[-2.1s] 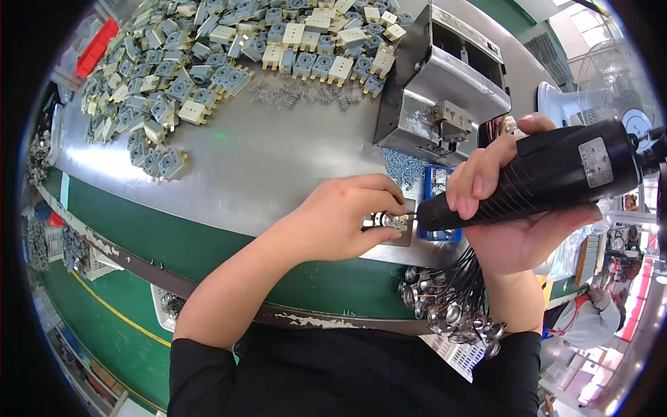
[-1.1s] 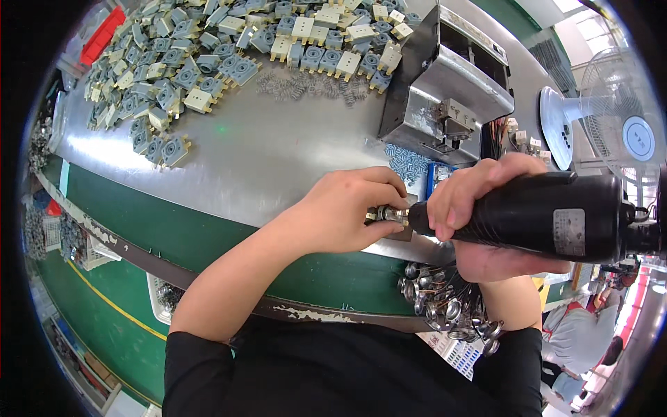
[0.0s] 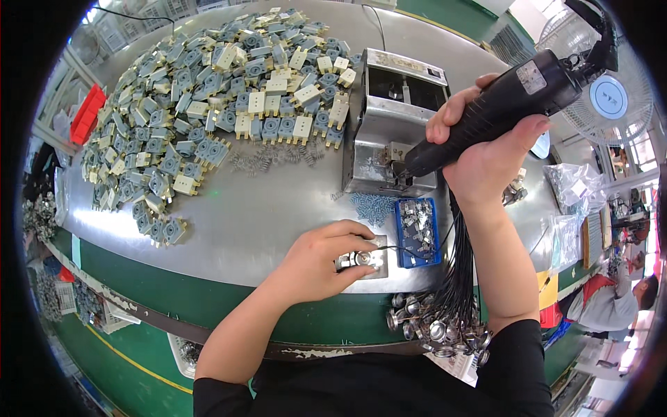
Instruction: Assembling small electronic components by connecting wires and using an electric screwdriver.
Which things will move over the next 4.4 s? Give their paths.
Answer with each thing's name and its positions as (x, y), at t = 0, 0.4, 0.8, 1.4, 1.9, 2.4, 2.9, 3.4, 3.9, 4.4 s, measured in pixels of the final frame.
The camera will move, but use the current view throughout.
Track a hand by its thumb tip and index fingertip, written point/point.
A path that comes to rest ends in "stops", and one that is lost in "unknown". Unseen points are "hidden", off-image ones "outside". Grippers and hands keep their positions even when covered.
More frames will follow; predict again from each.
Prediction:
black electric screwdriver: (492, 113) (490, 147) (465, 198) (456, 239) (459, 233) (453, 162) (479, 145) stops
assembled thermostat with metal cap and black lead: (357, 260) (361, 258) (362, 257) (363, 258) (366, 257) (375, 273) (359, 272) (371, 294) (506, 149) hidden
left hand: (365, 272)/(370, 251) (368, 270)/(368, 248) (374, 270)/(367, 251) (370, 270)/(368, 251) (371, 271)/(371, 252) (376, 284)/(375, 270) (366, 282)/(359, 267) (375, 304)/(359, 269) (393, 333)/(397, 302) (405, 375)/(432, 337)
right hand: (558, 127)/(470, 72) (571, 166)/(440, 85) (536, 264)/(402, 119) (501, 312)/(385, 185) (518, 317)/(398, 132) (462, 207)/(422, 113) (384, 285)/(374, 259) (399, 288)/(400, 273) (519, 142)/(528, 143) (457, 258)/(455, 248)

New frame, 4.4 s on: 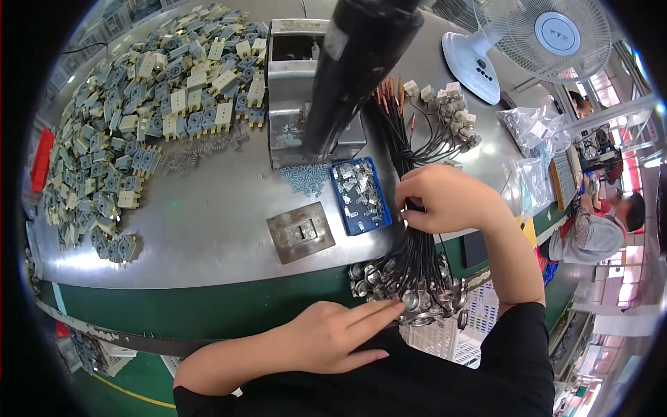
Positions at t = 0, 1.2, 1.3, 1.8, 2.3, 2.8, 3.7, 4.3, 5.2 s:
round metal capsule with black lead: hidden (276, 252) (270, 250) (299, 235) (314, 247) (337, 264) (302, 221) (361, 214) (313, 222)
gray and cream switch block: (126, 248) (126, 248) (126, 248) (126, 248) (126, 248) (126, 248) (126, 248) (155, 256) (222, 270)
left hand: (380, 352)/(398, 306) (288, 265)/(281, 245) (283, 263)/(275, 241) (302, 242)/(311, 219) (312, 255)/(323, 229) (343, 283)/(342, 267) (312, 227)/(306, 210) (192, 245)/(164, 222) (233, 278)/(218, 257)
right hand: (411, 216)/(406, 205) (313, 252)/(306, 240) (313, 251)/(303, 238) (333, 238)/(324, 230) (332, 251)/(337, 239) (335, 259)/(344, 246) (343, 230)/(306, 206) (372, 216)/(359, 191) (369, 194)/(366, 189)

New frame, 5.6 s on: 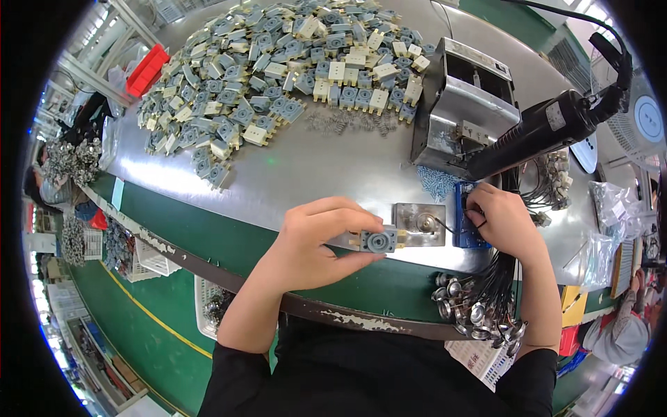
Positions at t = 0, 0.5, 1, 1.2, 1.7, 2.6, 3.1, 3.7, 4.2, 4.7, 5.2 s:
round metal capsule with black lead: (428, 223) (519, 221) (532, 227) (532, 230) (531, 224) (521, 233) (447, 223) (449, 204) (427, 215) (423, 228) (422, 229)
gray and cream switch block: (378, 241) (295, 188) (427, 227) (429, 230) (425, 228) (418, 226) (418, 226) (416, 225) (421, 220) (412, 229) (411, 230)
left hand: (372, 253)/(375, 227) (294, 180)/(297, 169) (431, 236)/(413, 215) (432, 245)/(415, 214) (413, 241)/(420, 226) (402, 171)/(398, 161) (399, 198)/(409, 186) (421, 239)/(421, 220) (427, 230)/(435, 199) (420, 240)/(424, 217) (421, 243)/(426, 220)
right hand: (475, 215)/(477, 208) (487, 207)/(491, 201) (491, 207)/(495, 200) (492, 208)/(496, 201) (490, 205)/(495, 198) (486, 225)/(480, 215) (466, 244)/(460, 236) (467, 223)/(465, 205) (452, 223)/(448, 210) (446, 233)/(440, 223) (454, 233)/(442, 223)

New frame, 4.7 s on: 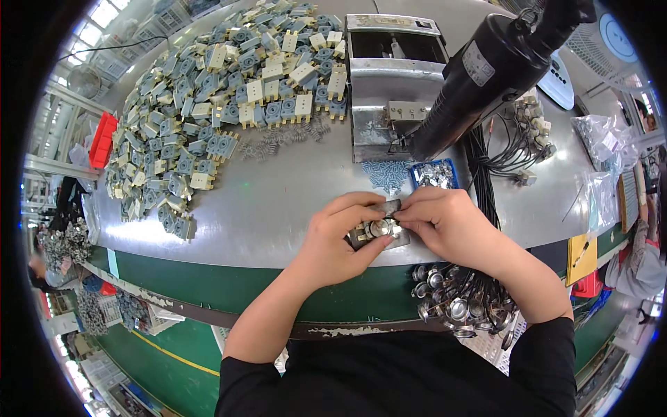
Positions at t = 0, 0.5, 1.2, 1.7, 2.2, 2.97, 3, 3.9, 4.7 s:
black electric screwdriver: (479, 83) (479, 83) (479, 83) (479, 83) (479, 83) (478, 94) (479, 94) (477, 42) (466, 165)
right hand: (411, 227)/(401, 218) (419, 224)/(402, 217) (411, 200)/(404, 193) (410, 213)/(389, 206) (400, 214)/(379, 189) (555, 113)/(479, 46) (554, 112)/(466, 49) (564, 49)/(445, 11) (584, 204)/(415, 76)

